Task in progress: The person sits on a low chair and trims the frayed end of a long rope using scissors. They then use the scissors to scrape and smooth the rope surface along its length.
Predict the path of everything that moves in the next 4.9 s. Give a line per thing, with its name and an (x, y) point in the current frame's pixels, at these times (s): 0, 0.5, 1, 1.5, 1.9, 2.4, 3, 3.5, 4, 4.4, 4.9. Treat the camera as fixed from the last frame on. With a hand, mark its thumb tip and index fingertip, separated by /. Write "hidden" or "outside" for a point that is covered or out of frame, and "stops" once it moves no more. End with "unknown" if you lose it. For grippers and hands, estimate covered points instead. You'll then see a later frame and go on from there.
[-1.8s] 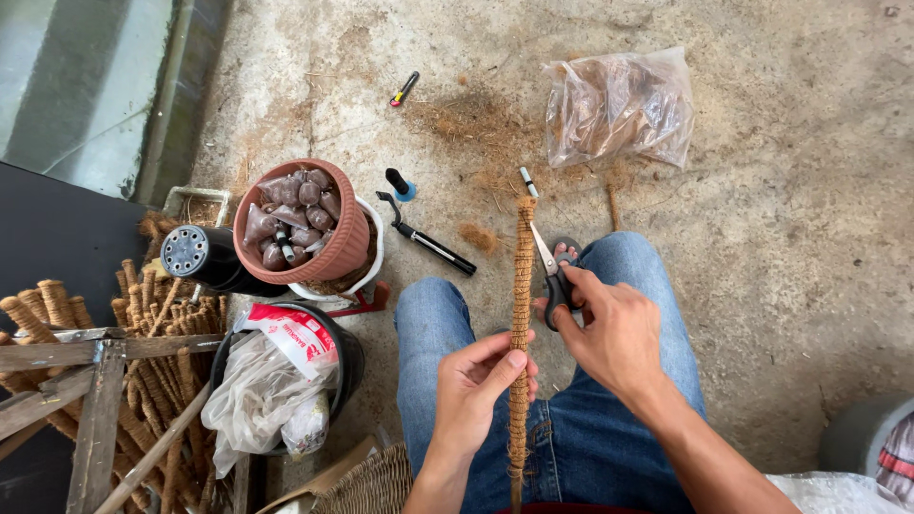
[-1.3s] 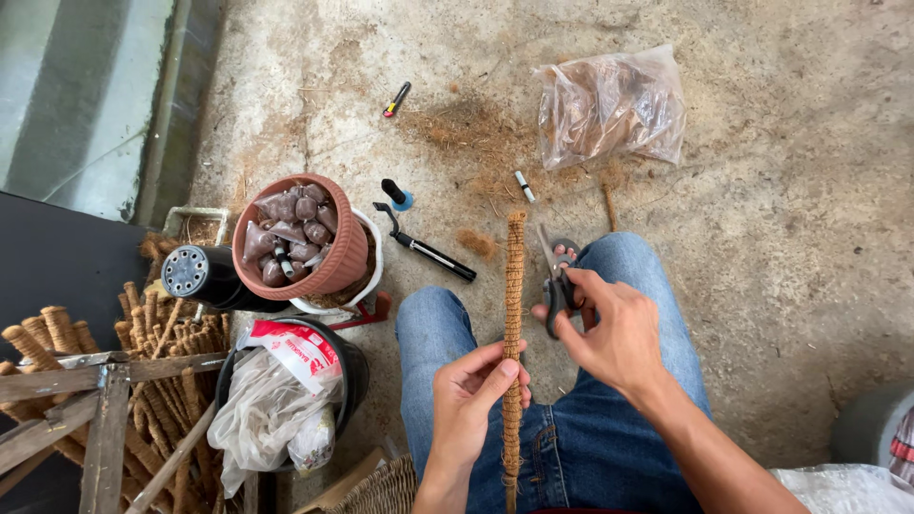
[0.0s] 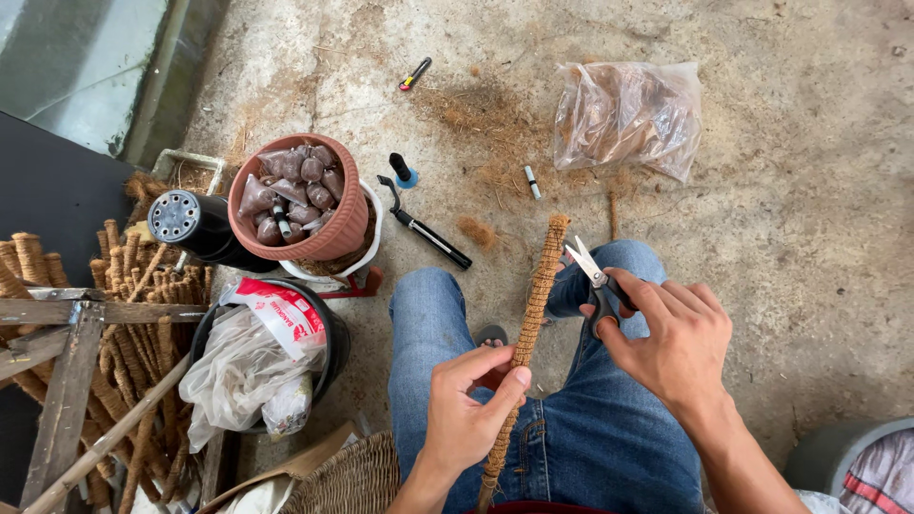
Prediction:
brown coir-wrapped stick: (523, 357) (530, 363) (523, 341) (499, 348) (497, 349) (498, 343) (512, 347) (509, 344) (504, 345) (501, 343) (494, 339)
black-handled scissors: (600, 284) (595, 278) (626, 287) (617, 305) (619, 304) (609, 306) (589, 290) (597, 286) (629, 304) (630, 303) (635, 295)
left hand: (526, 371)/(525, 354) (534, 380)/(532, 361) (517, 370)/(513, 347) (491, 369)/(488, 344) (490, 367)/(487, 343) (492, 366)/(488, 343) (503, 377)/(503, 354) (502, 374)/(501, 349) (493, 365)/(492, 341) (491, 362)/(490, 338) (488, 354)/(485, 329)
right hand: (595, 306)/(610, 274) (599, 303)/(607, 276) (607, 320)/(620, 284) (612, 354)/(619, 302) (622, 348)/(620, 299) (596, 341)/(618, 292) (572, 326)/(600, 282) (596, 323)/(604, 285) (621, 351)/(631, 293) (638, 341)/(646, 293) (639, 325)/(657, 291)

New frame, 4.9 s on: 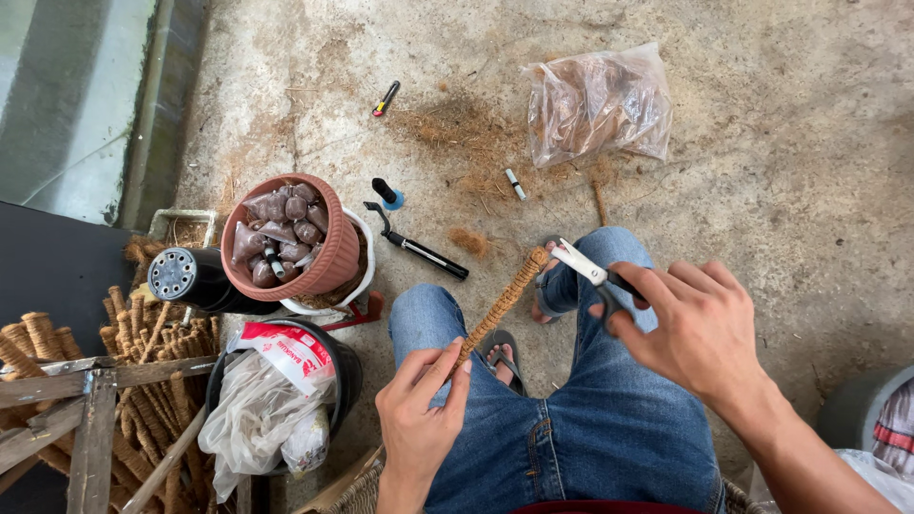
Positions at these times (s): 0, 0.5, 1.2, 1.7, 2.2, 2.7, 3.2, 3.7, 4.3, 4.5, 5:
brown coir-wrapped stick: (470, 346) (473, 343) (473, 345) (464, 347) (461, 351) (462, 355) (466, 355) (464, 355) (480, 350) (485, 349) (487, 352)
black-handled scissors: (601, 280) (585, 279) (583, 275) (606, 279) (590, 287) (609, 282) (607, 296) (638, 273) (575, 300) (575, 296) (594, 284)
left hand: (466, 361)/(459, 338) (473, 359)/(465, 333) (474, 360)/(466, 335) (464, 357)/(457, 336) (464, 356)/(459, 341) (465, 356)/(461, 346) (466, 364)/(466, 347) (468, 360)/(461, 342) (487, 360)/(474, 335) (490, 363)/(483, 337) (493, 358)/(487, 334)
right hand: (610, 308)/(621, 272) (594, 313)/(601, 265) (591, 309)/(599, 264) (602, 325)/(618, 275) (602, 326)/(606, 280) (605, 326)/(614, 287) (606, 345)/(604, 299) (623, 312)/(621, 276) (582, 332)/(582, 284) (585, 328)/(586, 281) (596, 309)/(602, 277)

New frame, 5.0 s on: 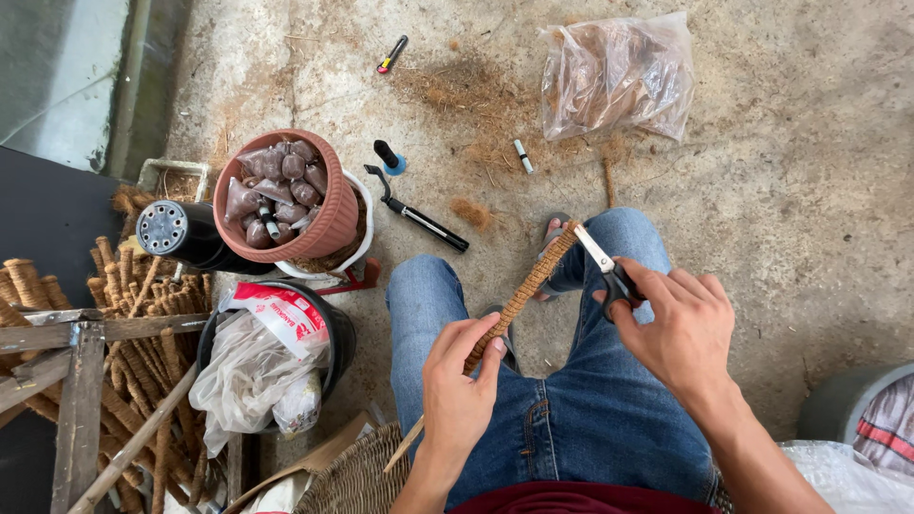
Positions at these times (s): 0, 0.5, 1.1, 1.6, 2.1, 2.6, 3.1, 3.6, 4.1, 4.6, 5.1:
brown coir-wrapped stick: (494, 334) (492, 332) (493, 333) (493, 333) (501, 323) (509, 344) (515, 347) (514, 348) (515, 329) stops
black-handled scissors: (610, 271) (600, 274) (604, 267) (597, 275) (604, 277) (587, 275) (600, 258) (606, 244) (609, 250) (622, 255) (626, 256)
left hand: (500, 341)/(495, 317) (499, 339)/(494, 312) (500, 341)/(497, 314) (501, 340)/(496, 313) (495, 340)/(495, 314) (500, 349)/(510, 327) (499, 350)/(517, 333) (501, 351)/(516, 333) (499, 349)/(509, 327) stops
right hand: (608, 297)/(618, 265) (607, 299)/(612, 267) (607, 292)/(615, 261) (606, 305)/(609, 263) (599, 305)/(615, 272) (592, 302)/(597, 264) (591, 284)/(611, 243) (607, 268)/(617, 236) (610, 288)/(619, 239) (616, 296)/(634, 251) (617, 293)/(638, 247)

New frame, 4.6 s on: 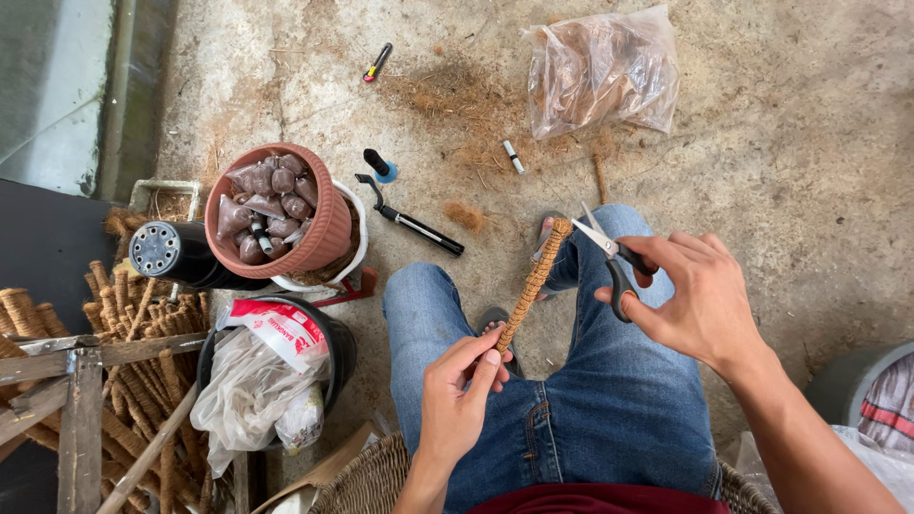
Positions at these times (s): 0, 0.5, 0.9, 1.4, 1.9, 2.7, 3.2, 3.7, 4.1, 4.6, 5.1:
black-handled scissors: (613, 253) (617, 254) (605, 252) (614, 246) (598, 270) (600, 265) (609, 263) (611, 261) (593, 282) (576, 283) (590, 277)
right hand: (609, 294)/(624, 248) (610, 291)/(628, 244) (612, 278)/(615, 245) (613, 275)/(622, 243) (591, 301)/(607, 266) (597, 296)/(611, 257) (610, 287)/(622, 258) (611, 294)/(621, 259) (587, 315)/(600, 282) (573, 312)/(582, 268) (590, 302)/(597, 269)

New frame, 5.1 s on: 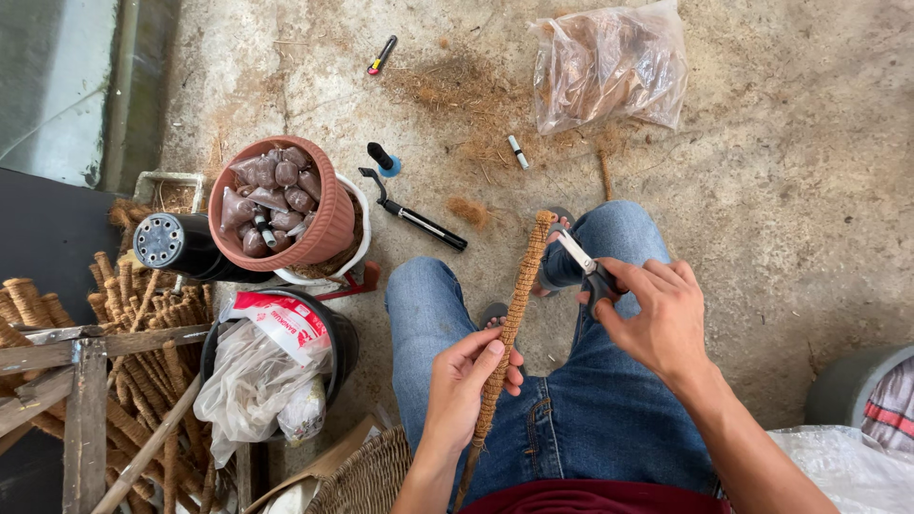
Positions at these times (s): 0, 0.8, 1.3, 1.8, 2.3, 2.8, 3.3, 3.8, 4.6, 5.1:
brown coir-wrapped stick: (506, 343) (507, 326) (506, 324) (504, 321) (505, 322) (505, 326) (507, 323) stops
black-handled scissors: (593, 271) (578, 279) (588, 289) (579, 288) (574, 288) (586, 283) (587, 286) (581, 283) stops
left hand: (497, 343)/(512, 331) (504, 344)/(505, 323) (505, 345)/(503, 322) (504, 343)/(499, 317) (507, 344)/(499, 320) (511, 347)/(498, 320) (509, 351)/(500, 316) (518, 354)/(508, 320) (501, 338)/(503, 313) (509, 341)/(510, 313)
right hand: (593, 296)/(600, 263) (593, 300)/(589, 270) (597, 318)/(594, 277) (592, 317)/(591, 279) (588, 318)/(585, 278) (592, 307)/(595, 270) (597, 314)/(595, 275) (589, 310)/(590, 269) (595, 310)/(596, 269) (586, 306)/(591, 265)

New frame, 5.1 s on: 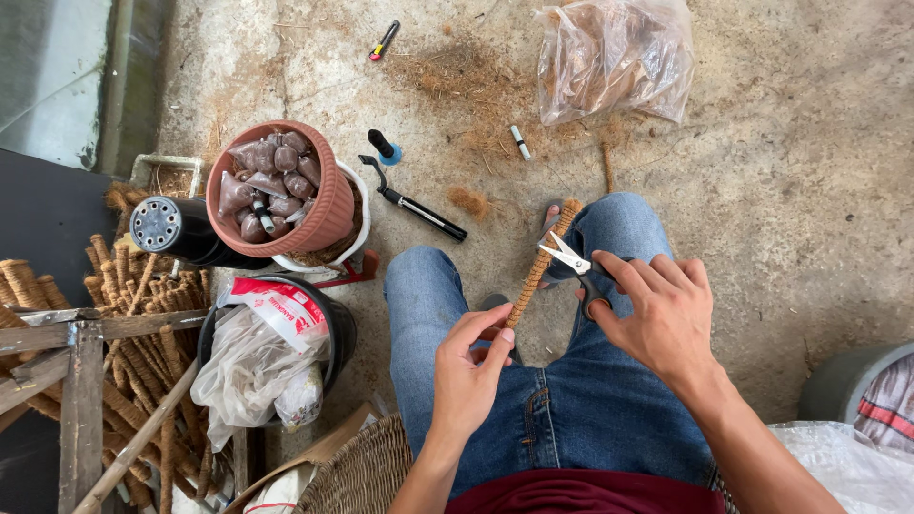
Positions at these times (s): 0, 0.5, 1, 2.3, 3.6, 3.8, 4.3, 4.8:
black-handled scissors: (587, 270) (599, 266) (601, 262) (603, 261) (599, 268) (600, 272) (607, 268) (587, 278)
right hand: (590, 300)/(598, 258) (598, 297)/(610, 262) (605, 289)/(615, 248) (603, 289)/(611, 251) (603, 290)/(605, 262) (610, 301)/(608, 259) (611, 292)/(613, 261) (596, 303)/(595, 265)

